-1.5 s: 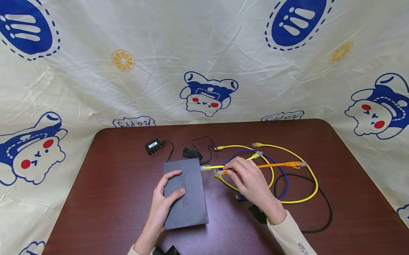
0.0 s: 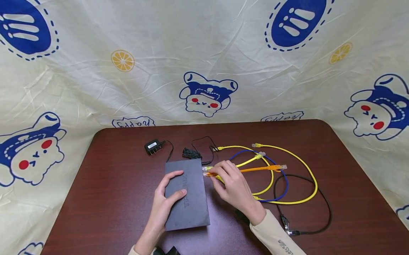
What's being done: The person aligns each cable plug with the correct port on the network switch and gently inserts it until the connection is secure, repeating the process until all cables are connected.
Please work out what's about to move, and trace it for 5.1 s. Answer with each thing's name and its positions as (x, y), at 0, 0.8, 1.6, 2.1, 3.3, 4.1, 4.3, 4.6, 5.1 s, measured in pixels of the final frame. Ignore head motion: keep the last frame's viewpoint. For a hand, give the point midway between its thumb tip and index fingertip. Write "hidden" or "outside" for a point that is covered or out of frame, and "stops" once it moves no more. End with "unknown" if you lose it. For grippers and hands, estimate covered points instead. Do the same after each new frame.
short orange ethernet cable: (247, 170) (245, 173) (243, 165) (237, 171) stops
right hand: (217, 173) (216, 173) (220, 171) (230, 174) (252, 193) (250, 197) (250, 198) (252, 200) (255, 193)

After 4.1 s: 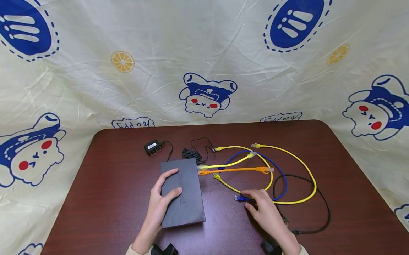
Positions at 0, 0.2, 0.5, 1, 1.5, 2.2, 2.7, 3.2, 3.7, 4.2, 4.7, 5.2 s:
blue ethernet cable: (277, 167) (277, 167) (278, 167) (279, 169) (279, 168) (264, 164) (254, 164) (245, 161) (242, 160) stops
right hand: (249, 197) (250, 198) (251, 200) (254, 192) (253, 187) (246, 183) (235, 180) (225, 181) (218, 179) (217, 178) stops

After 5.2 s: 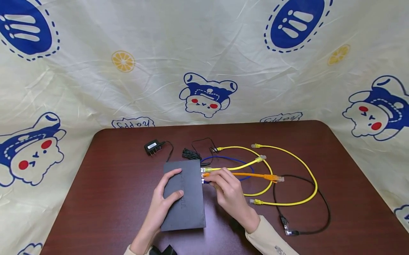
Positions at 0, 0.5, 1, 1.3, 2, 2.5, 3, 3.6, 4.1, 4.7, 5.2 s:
gray network switch: (184, 195) (181, 189) (180, 187) (180, 188) (181, 189) (182, 190) stops
right hand: (214, 179) (215, 177) (230, 183) (232, 184) (231, 188) (232, 189) (235, 190) (230, 194) (229, 195) (230, 191) (228, 189)

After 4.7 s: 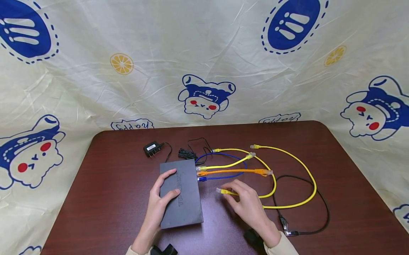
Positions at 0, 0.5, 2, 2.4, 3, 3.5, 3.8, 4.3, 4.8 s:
yellow ethernet cable: (274, 178) (273, 178) (255, 169) (254, 169) (253, 169) (254, 171) (254, 172) (254, 170) (252, 167)
right hand: (230, 192) (227, 190) (217, 188) (216, 188) (215, 188) (218, 188) (219, 188) (218, 189) (222, 188)

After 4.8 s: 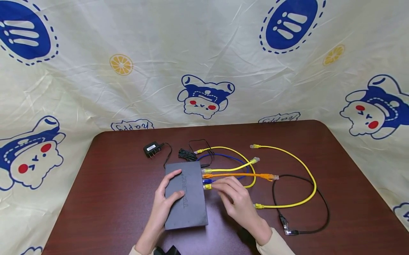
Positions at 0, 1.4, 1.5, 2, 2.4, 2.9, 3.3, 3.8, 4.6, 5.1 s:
yellow ethernet cable: (313, 178) (313, 178) (313, 178) (313, 178) (313, 178) (312, 178) (312, 178) (311, 178) (304, 179) (299, 178)
right hand: (221, 187) (265, 197) (270, 198) (276, 202) (272, 204) (272, 206) (272, 206) (272, 205) (263, 198) (254, 196)

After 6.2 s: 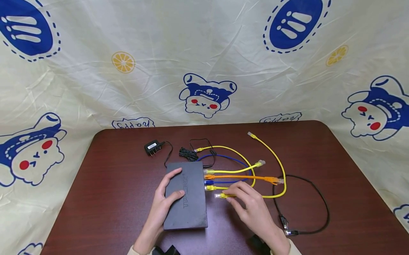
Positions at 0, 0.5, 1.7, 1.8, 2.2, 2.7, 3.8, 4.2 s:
yellow ethernet cable: (284, 175) (281, 174) (278, 176) (277, 176) (277, 176) (275, 176) (278, 176) (278, 176)
right hand: (232, 195) (225, 195) (222, 192) (221, 192) (222, 193) (222, 192) (225, 192) (230, 194)

